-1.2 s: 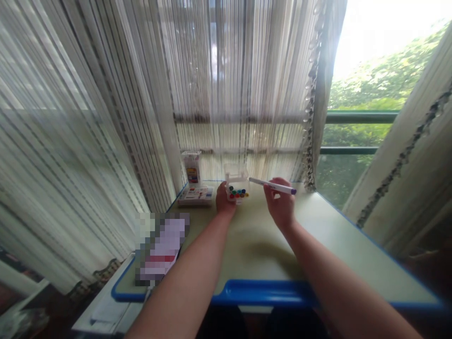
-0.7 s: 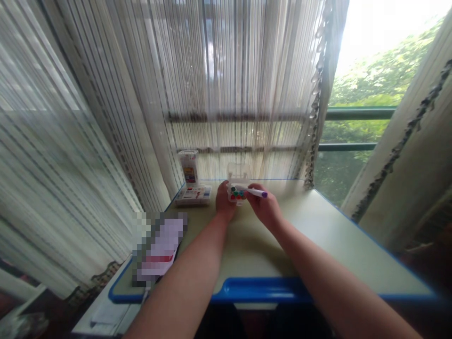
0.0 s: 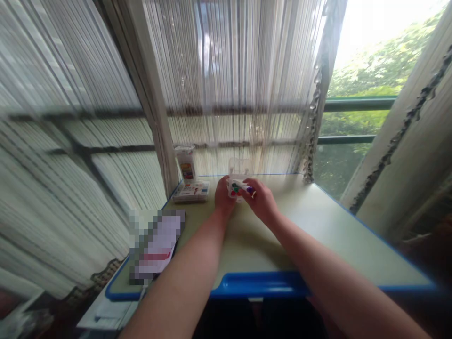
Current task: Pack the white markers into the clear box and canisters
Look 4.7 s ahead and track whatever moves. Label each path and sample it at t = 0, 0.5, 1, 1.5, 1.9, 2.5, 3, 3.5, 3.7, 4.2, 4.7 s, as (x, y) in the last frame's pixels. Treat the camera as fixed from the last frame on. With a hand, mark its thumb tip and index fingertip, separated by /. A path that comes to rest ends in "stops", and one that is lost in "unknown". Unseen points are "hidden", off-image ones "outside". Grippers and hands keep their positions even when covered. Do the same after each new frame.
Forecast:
right hand: (242, 191)/(242, 185) (243, 192)/(241, 187) (240, 195)/(238, 184) (244, 190)/(240, 187) (244, 189)/(242, 188) (244, 192)/(239, 182) (244, 192)/(237, 183) (244, 189)/(239, 187) (245, 188)/(240, 186) (247, 186)/(245, 176) (257, 177)/(253, 170)

